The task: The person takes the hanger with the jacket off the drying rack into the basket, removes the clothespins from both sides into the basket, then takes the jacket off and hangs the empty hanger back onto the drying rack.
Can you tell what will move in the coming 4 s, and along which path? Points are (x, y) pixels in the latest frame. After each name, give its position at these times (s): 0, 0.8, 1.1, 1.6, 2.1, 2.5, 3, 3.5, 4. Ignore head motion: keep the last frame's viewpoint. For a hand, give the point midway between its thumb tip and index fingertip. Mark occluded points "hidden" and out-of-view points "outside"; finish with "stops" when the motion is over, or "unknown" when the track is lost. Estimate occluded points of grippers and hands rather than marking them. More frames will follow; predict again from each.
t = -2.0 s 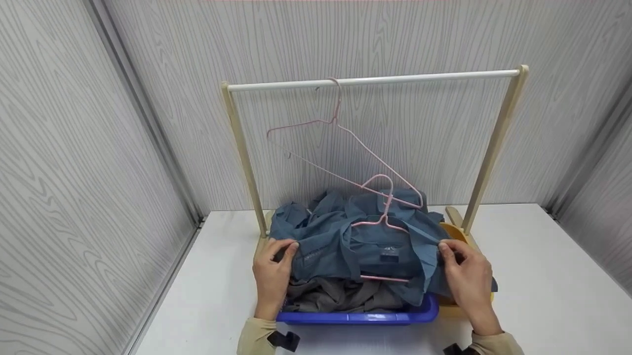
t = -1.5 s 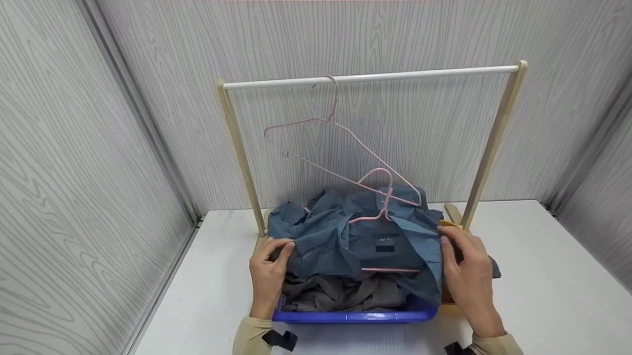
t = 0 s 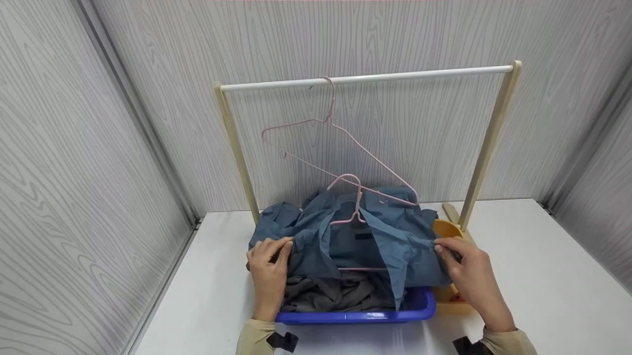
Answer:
pink wire hanger: (355, 234) (343, 242) (358, 236) (378, 223) (361, 236) (363, 235) (380, 234) (371, 231) (382, 235)
left hand: (290, 236) (296, 237) (280, 231) (259, 233) (291, 241) (294, 241) (296, 235) (279, 236) (286, 236)
right hand: (431, 241) (417, 247) (432, 242) (448, 236) (433, 242) (411, 236) (426, 233) (438, 231) (456, 227)

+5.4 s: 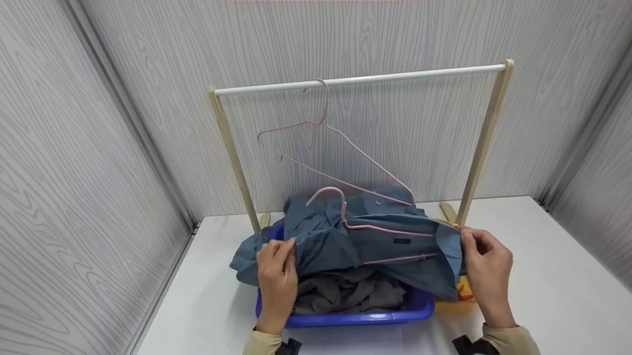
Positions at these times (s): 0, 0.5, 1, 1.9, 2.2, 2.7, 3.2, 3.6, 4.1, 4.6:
pink wire hanger: (350, 235) (343, 233) (342, 233) (340, 233) (333, 232) (334, 232) (336, 234) (332, 229) (327, 223) (327, 220)
left hand: (291, 239) (284, 239) (285, 240) (283, 238) (278, 237) (278, 238) (278, 238) (275, 238) stops
right hand: (455, 226) (454, 219) (442, 224) (458, 226) (457, 231) (455, 224) (457, 224) (446, 227) (415, 244) (374, 268)

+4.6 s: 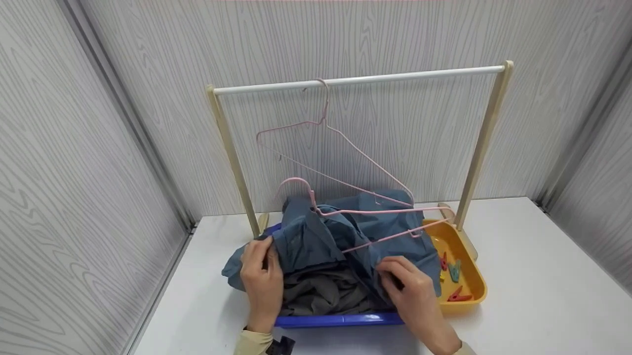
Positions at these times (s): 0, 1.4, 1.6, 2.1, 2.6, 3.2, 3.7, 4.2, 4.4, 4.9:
pink wire hanger: (326, 220) (384, 255) (387, 253) (396, 246) (402, 245) (385, 253) (384, 254) (386, 253) (389, 252) (404, 246)
left hand: (272, 236) (309, 248) (300, 243) (273, 235) (272, 238) (327, 249) (303, 239) (293, 237) (292, 239) (285, 244)
right hand: (373, 269) (402, 248) (405, 246) (416, 240) (423, 238) (406, 249) (404, 251) (408, 249) (411, 247) (429, 239)

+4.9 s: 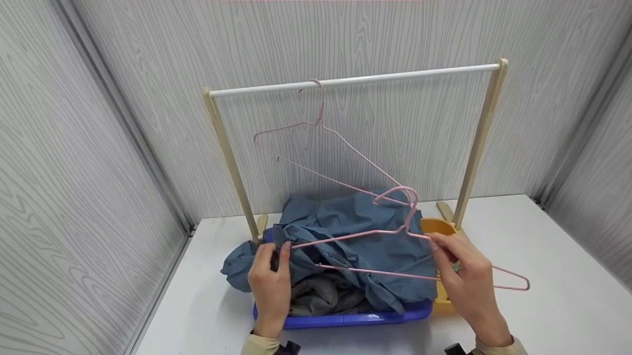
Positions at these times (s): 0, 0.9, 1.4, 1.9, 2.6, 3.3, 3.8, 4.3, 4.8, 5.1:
pink wire hanger: (402, 246) (428, 239) (430, 233) (426, 230) (422, 233) (418, 233) (420, 234) (420, 238) (423, 191) (431, 154)
left hand: (283, 245) (295, 246) (310, 261) (308, 259) (269, 230) (229, 174) (234, 176) stops
right hand: (426, 238) (454, 228) (456, 226) (453, 227) (450, 229) (447, 229) (446, 229) (443, 229) (447, 185) (455, 146)

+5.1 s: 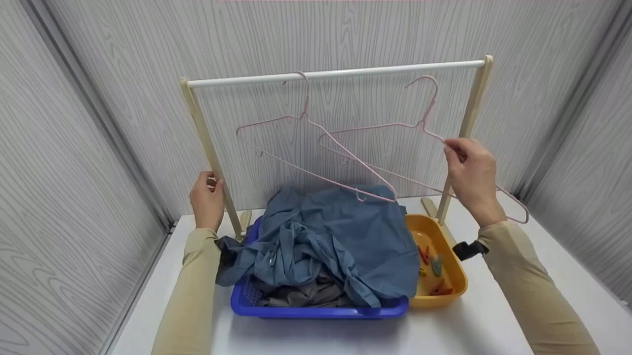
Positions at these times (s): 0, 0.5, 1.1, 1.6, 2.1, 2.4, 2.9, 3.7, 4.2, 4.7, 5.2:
pink wire hanger: (417, 150) (408, 125) (398, 132) stops
blue plastic basket: (320, 294) (320, 294) (320, 294) (320, 294) (320, 294) (323, 296) (323, 297) (332, 295) stops
left hand: (217, 173) (217, 174) (217, 174) (224, 180) (277, 233) (284, 250) (287, 262) (299, 268) (244, 257) (228, 261) (239, 265)
right hand: (441, 141) (428, 114) (421, 123) (434, 147) (389, 248) (366, 289) (361, 285) (379, 281) (392, 255) (403, 236) (406, 235)

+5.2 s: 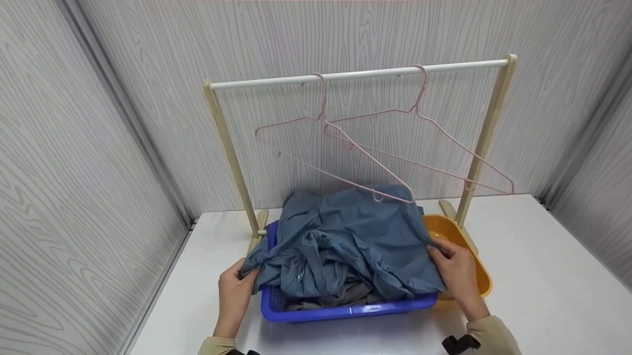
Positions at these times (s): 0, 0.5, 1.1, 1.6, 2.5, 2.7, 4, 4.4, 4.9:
left hand: (256, 262) (294, 247) (333, 270) (335, 279) (270, 240) (267, 231) (280, 216) (275, 210) (281, 206)
right hand: (423, 237) (395, 247) (354, 274) unknown

